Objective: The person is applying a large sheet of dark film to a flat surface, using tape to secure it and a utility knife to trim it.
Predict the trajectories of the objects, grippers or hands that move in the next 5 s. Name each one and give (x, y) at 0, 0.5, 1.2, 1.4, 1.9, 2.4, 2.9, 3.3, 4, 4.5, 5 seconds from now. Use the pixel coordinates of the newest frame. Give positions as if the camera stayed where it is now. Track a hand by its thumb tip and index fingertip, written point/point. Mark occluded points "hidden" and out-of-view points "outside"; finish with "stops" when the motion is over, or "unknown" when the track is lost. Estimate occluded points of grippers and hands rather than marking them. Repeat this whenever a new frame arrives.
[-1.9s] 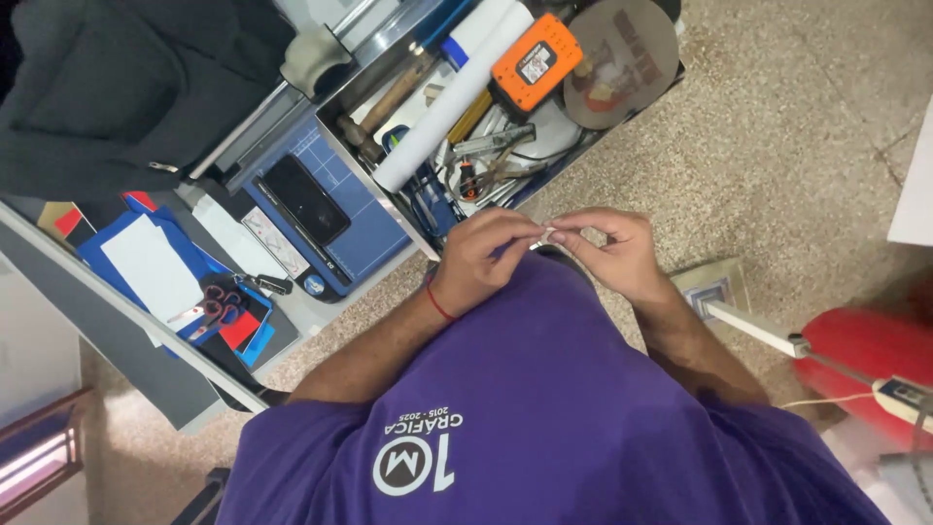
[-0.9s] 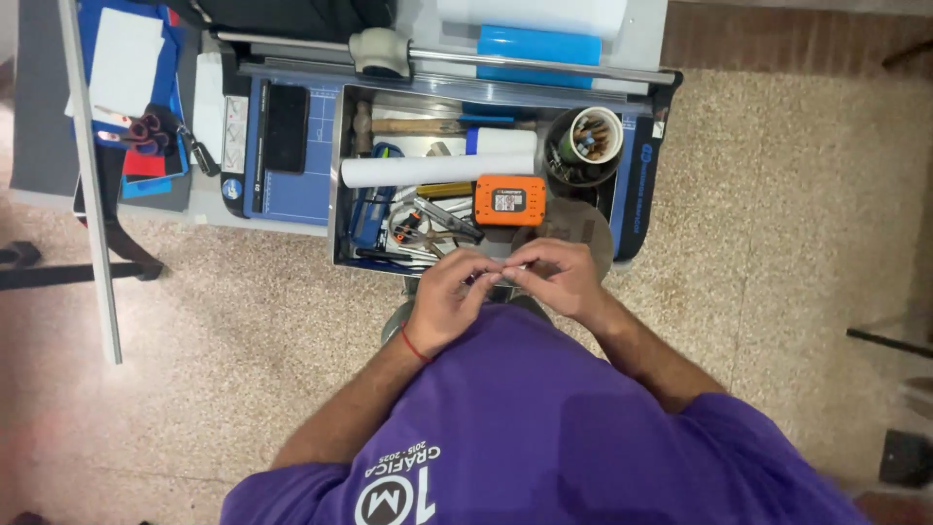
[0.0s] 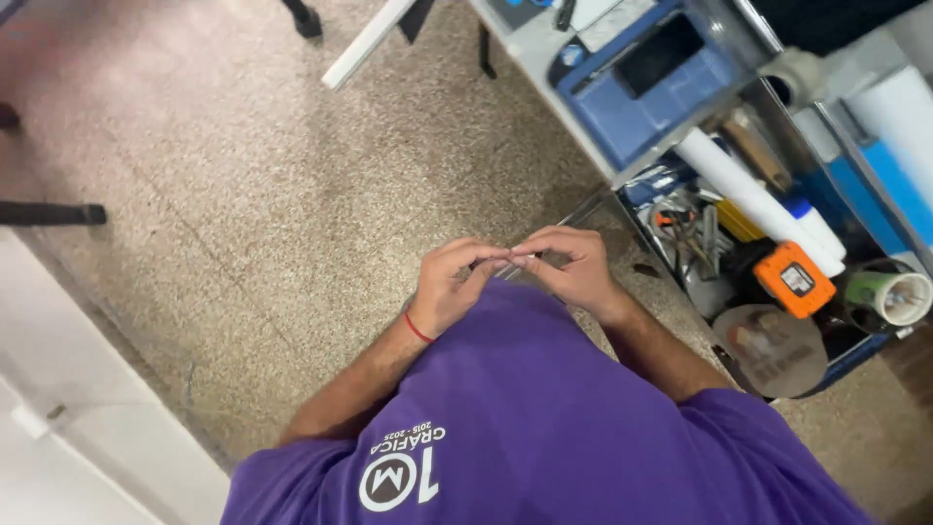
long white metal ruler: (372, 36) (372, 36) outside outside outside outside outside outside outside outside outside
small piece of masking tape: (510, 260) (318, 222) (165, 98) (128, 72) outside outside outside outside outside hidden hidden
left hand: (505, 258)/(511, 254) (309, 227)/(307, 220) (158, 108)/(153, 100) (116, 82)/(115, 76) outside outside outside outside outside outside outside
right hand: (514, 261)/(515, 254) (357, 191)/(350, 179) (424, 26)/outside (390, 5)/outside (58, 50)/(55, 14) outside outside outside outside outside outside

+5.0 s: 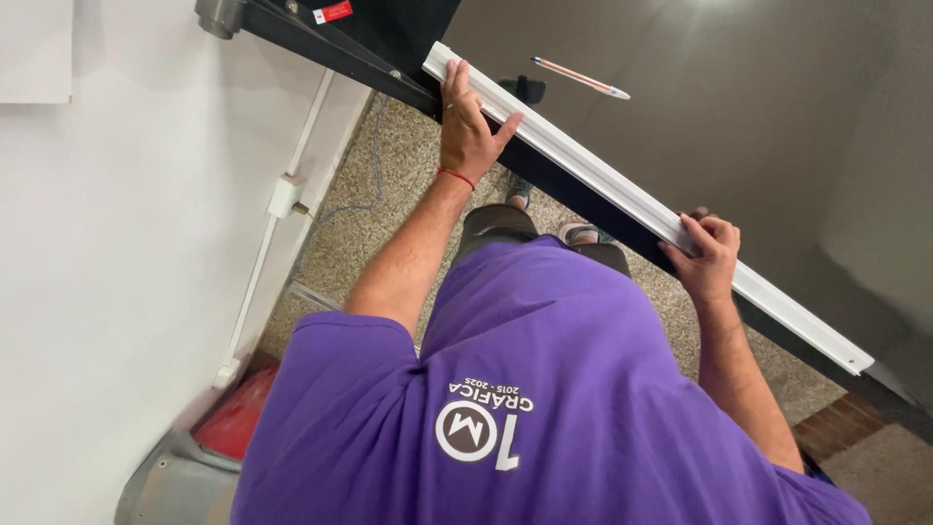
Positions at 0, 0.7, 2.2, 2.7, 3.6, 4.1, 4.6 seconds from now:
long white metal ruler: (636, 206) (631, 201) (645, 214) (645, 214) (645, 214) (645, 214) (649, 220)
small piece of masking tape: hidden hidden (650, 221) (768, 349) (781, 352) (770, 341) (786, 284)
left hand: (523, 112)/(482, 100) (524, 112)/(483, 104) (638, 213)/(630, 203) (752, 336)/(749, 332) (761, 341)/(765, 335) (744, 326)/(755, 324) (719, 292)/(721, 289)
right hand: (661, 243)/(681, 216) (667, 247)/(680, 216) (655, 284)/(680, 257) (756, 344)/(762, 335) (769, 353)/(771, 346) (761, 337)/(764, 333) (775, 284)/(781, 280)

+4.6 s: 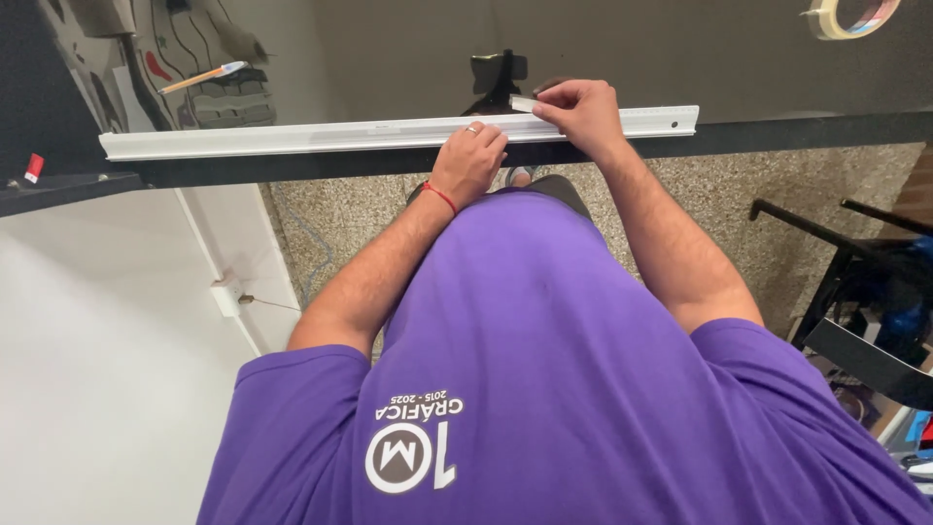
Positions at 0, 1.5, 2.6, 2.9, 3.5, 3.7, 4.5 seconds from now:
orange ballpoint pen: (203, 77) (203, 77) (203, 77) (203, 77) (199, 81) (211, 70) (584, 113)
left hand: (504, 151)/(499, 147) (531, 182)/(501, 143) (523, 185)/(499, 143) (513, 166)/(498, 146) (231, 46)/(234, 38) (222, 60)/(233, 61) (516, 110)/(517, 89)
right hand: (530, 108)/(535, 100) (524, 108)/(528, 108) (539, 109)/(555, 81) (515, 107)/(539, 84) (594, 140)/(603, 143) (583, 156)/(593, 156) (541, 120)/(544, 115)

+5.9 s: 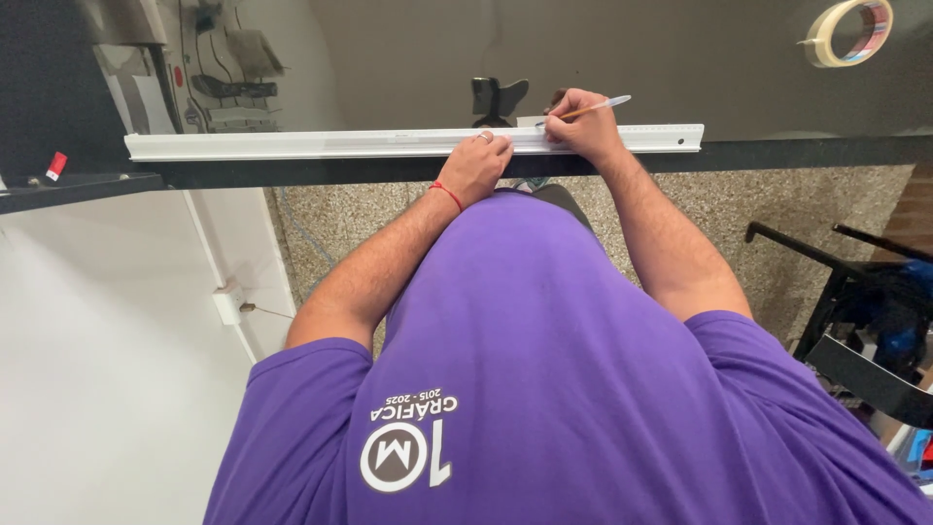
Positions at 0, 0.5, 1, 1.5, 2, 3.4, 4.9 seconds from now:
long white metal ruler: (415, 143) (416, 143) (415, 142) (415, 141) (414, 144) (425, 166) (448, 166)
orange ballpoint pen: (585, 111) (585, 111) (586, 112) (585, 112) (602, 138) (614, 199) (642, 189)
left hand: (499, 158)/(505, 153) (500, 159)/(506, 153) (501, 158)/(506, 153) (497, 159)/(506, 151) (497, 161)/(509, 149) (363, 173)/(358, 176) (390, 175)/(384, 176)
right hand: (549, 123)/(554, 121) (549, 124)/(555, 122) (549, 122)/(555, 123) (549, 120)/(554, 121) (568, 120)/(567, 118) (597, 172)/(597, 179) (616, 176)/(620, 169)

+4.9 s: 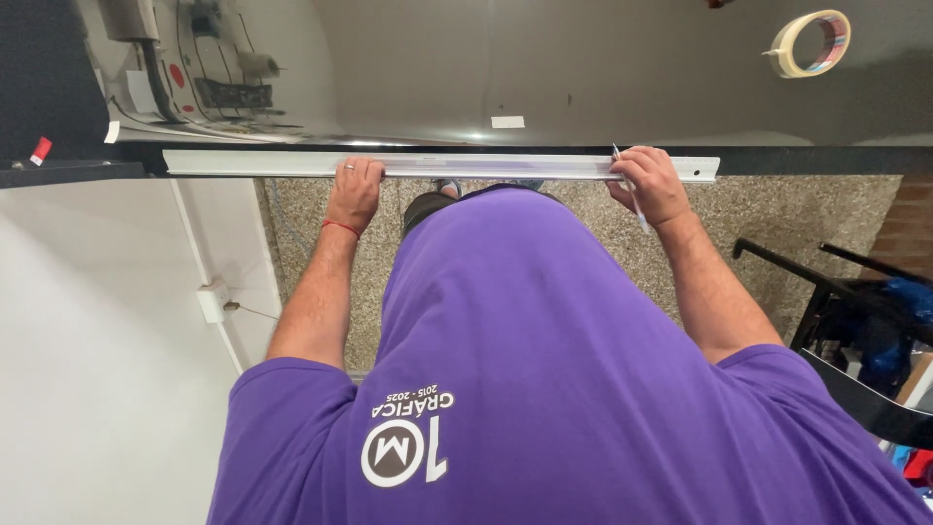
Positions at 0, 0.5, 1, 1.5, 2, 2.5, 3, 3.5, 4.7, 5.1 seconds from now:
long white metal ruler: (442, 165) (443, 163) (448, 162) (448, 158) (439, 163) (438, 160) (438, 160) (438, 160) (488, 161) (465, 123)
roll of masking tape: (811, 44) (811, 44) (811, 44) (811, 44) (811, 44) (811, 44) (798, 31) (519, 156) (68, 60) (34, 67)
orange ballpoint pen: (630, 188) (628, 191) (623, 190) (621, 192) (563, 143) (511, 144) (476, 166) (475, 120) (46, 74) (5, 83)
left hand: (385, 171)/(378, 172) (384, 171)/(379, 171) (382, 169)/(381, 170) (382, 167)/(382, 167) (462, 158)/(459, 132) (497, 151)/(484, 155) (474, 167)/(471, 161) (506, 144)/(494, 141) (70, 76)/(72, 88) (52, 53)/(23, 64)
right hand: (606, 178)/(611, 170) (604, 176)/(607, 174) (602, 176)/(607, 168) (599, 174)/(606, 170) (575, 153)/(593, 155) (675, 92)/(697, 64) (767, 44)/(772, 45) (543, 169)/(539, 168) (585, 172)/(578, 173) (597, 140)/(580, 111)

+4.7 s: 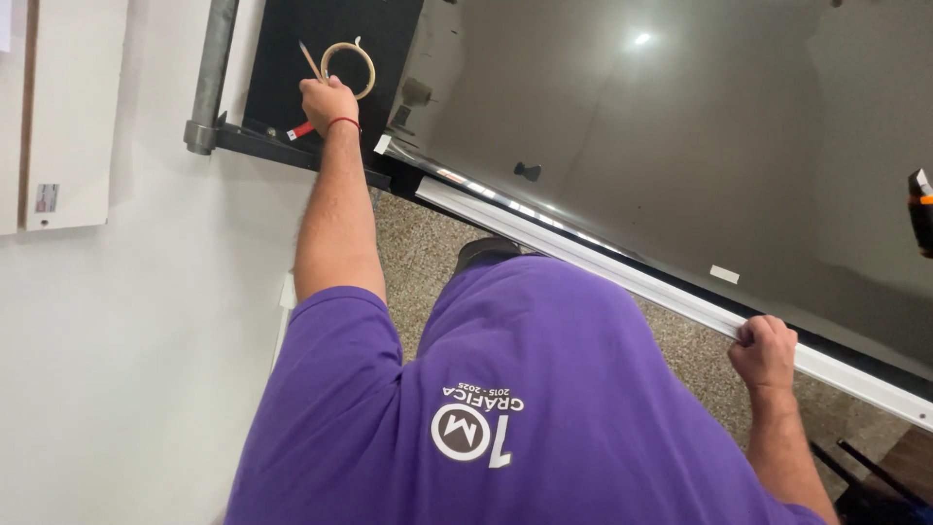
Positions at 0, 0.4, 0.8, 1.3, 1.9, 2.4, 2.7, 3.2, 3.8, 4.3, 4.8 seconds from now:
long white metal ruler: (663, 296) (667, 262) (630, 203) (492, 108) (407, 130) (391, 85) (390, 64) (392, 44) (399, 29) (400, 3) outside
orange ballpoint pen: (315, 70) (308, 78) (313, 90) stops
left hand: (331, 79)/(325, 87) (357, 69)/(327, 67) (438, 242)/(420, 240) (402, 285)/(377, 289) (388, 291)/(370, 304) (394, 200)/(361, 210) (392, 157)/(354, 158) (398, 110)/(361, 94) (398, 120)/(367, 109) (398, 127)/(368, 114) (406, 136)/(375, 126)
right hand: (751, 343)/(748, 343) (789, 329)/(785, 300) (861, 170)/(839, 144) outside (416, 97)/(403, 64) (430, 130)/(427, 89) (519, 170)/(512, 136) (562, 211)/(559, 187) (616, 246)/(612, 244) (625, 256)/(622, 255) (652, 293)/(654, 288)

